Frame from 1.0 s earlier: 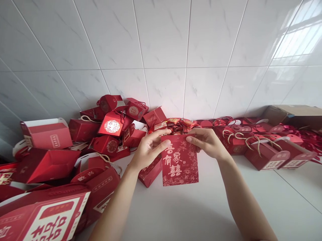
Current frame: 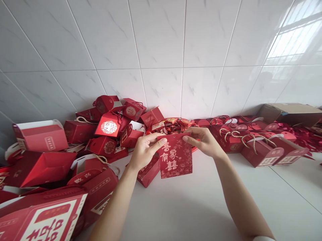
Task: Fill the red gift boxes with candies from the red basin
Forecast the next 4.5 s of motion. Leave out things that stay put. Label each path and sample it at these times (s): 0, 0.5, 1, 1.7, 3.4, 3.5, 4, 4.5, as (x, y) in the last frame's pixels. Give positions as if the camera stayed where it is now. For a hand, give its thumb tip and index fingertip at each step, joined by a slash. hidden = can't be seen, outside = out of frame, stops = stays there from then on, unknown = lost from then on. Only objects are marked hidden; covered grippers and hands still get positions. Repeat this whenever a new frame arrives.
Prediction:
red floral gift bag with gold characters: (176, 156) (185, 152) (232, 121) (233, 133) hidden hidden (304, 149) (304, 149)
red floral gift bag with gold characters: (148, 172) (148, 172) (148, 172) (148, 172) (148, 172) (148, 172) (148, 172) (137, 179)
left hand: (168, 139)/(167, 143) (171, 141)/(171, 131) (175, 145)/(176, 144) (176, 150)/(177, 149) (176, 150)/(177, 149) (176, 148)/(177, 148) (143, 133)/(143, 132) (143, 136)/(144, 133)
right hand: (182, 137)/(182, 139) (193, 134)/(193, 137) (250, 110)/(253, 112) (246, 122)/(250, 122) (302, 121)/(306, 117) (284, 114)/(287, 109) (141, 187)/(142, 159) (146, 186)/(147, 162)

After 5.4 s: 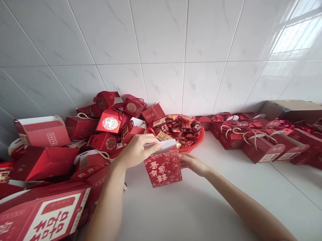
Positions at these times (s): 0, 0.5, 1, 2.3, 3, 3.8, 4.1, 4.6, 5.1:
red floral gift bag with gold characters: (164, 165) (171, 167) (176, 175) stops
left hand: (162, 143)/(159, 151) (173, 151)/(168, 162) (176, 155)/(177, 158) (172, 126)/(170, 127) (166, 130)/(165, 123) (168, 130)/(165, 120) (168, 130)/(166, 123) (168, 130)/(167, 123) (171, 132)/(172, 127)
right hand: (176, 154)/(170, 162) (177, 155)/(180, 158) (178, 159)/(193, 162) (177, 127)/(176, 132) (173, 134)/(175, 136) (182, 129)/(179, 123) (184, 141)/(178, 139) (181, 133)/(179, 133) (178, 128)/(178, 128)

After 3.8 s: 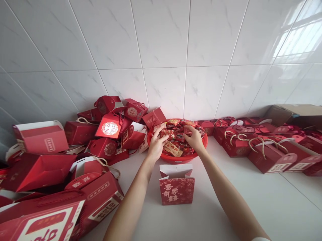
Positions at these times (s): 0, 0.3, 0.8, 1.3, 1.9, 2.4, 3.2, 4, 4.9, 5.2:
left hand: (169, 136)/(165, 126) (169, 136)/(167, 128) (169, 136)/(168, 129) (172, 139)/(173, 133) (170, 136)/(170, 133) (171, 134)/(170, 131) (170, 135)/(168, 130) (170, 135)/(168, 130) (172, 137)/(172, 133) (173, 136)/(171, 132)
right hand: (183, 135)/(180, 128) (186, 147)/(180, 145) (182, 139)/(181, 139) (180, 135)/(179, 135) (180, 134)/(183, 136) (179, 134)/(179, 134) (186, 136)/(191, 137) (188, 151)/(183, 152) (179, 134)/(173, 132) (177, 138)/(169, 133)

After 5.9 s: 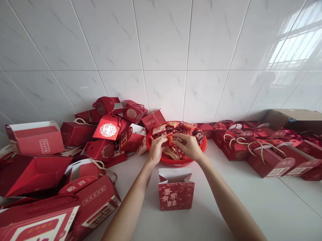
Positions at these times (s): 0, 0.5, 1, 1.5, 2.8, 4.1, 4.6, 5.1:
red floral gift bag with gold characters: (176, 192) (176, 192) (176, 192) (176, 192) (176, 192) (176, 192) (174, 175) (175, 178)
bunch of red wrapped candies: (168, 141) (166, 138) (167, 137) (163, 133) (156, 135) hidden hidden hidden
pink and red wrapped candy: hidden (189, 138) (182, 136) (175, 167) hidden hidden hidden hidden
left hand: (169, 137)/(171, 137) (173, 139)/(171, 134) (174, 140)/(171, 134) (170, 135)/(166, 127) (161, 141)/(157, 135) (170, 173)/(176, 172) (166, 171)/(173, 160) (167, 175)/(173, 159)
right hand: (173, 141)/(170, 137) (189, 130)/(182, 138) (182, 133)/(186, 137) (175, 163)/(176, 167) (179, 171)/(185, 173) (188, 147)/(186, 142) (184, 157)/(184, 154) (185, 160)/(181, 162)

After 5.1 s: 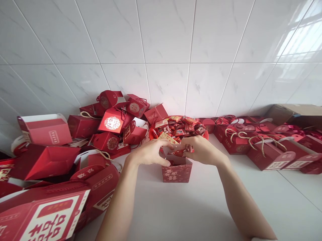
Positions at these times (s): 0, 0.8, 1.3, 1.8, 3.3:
red floral gift bag with gold characters: (177, 168) (176, 167) (179, 158) (183, 157) (185, 153)
left hand: (169, 165)/(175, 151) (167, 158)/(172, 154) (170, 139)/(170, 133) (174, 141)/(174, 127) (174, 138)/(175, 134)
right hand: (186, 152)/(183, 153) (182, 161)/(179, 149) (184, 142)/(186, 143) (191, 136)/(195, 140) (190, 137)/(188, 141)

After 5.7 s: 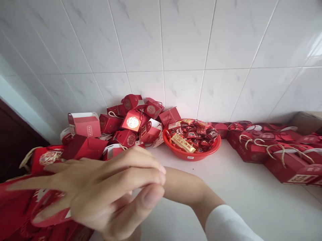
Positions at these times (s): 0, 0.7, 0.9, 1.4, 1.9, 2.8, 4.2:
red gift box with cream label and cord handle: hidden (144, 145) (166, 157) (174, 173) (175, 177) (181, 174) (184, 173)
left hand: (158, 184)/(164, 187) (136, 160)/(144, 162) (164, 140)/(167, 140) (177, 156)/(174, 162) (172, 174)/(181, 161) (166, 166)/(171, 168) (186, 138)/(185, 131)

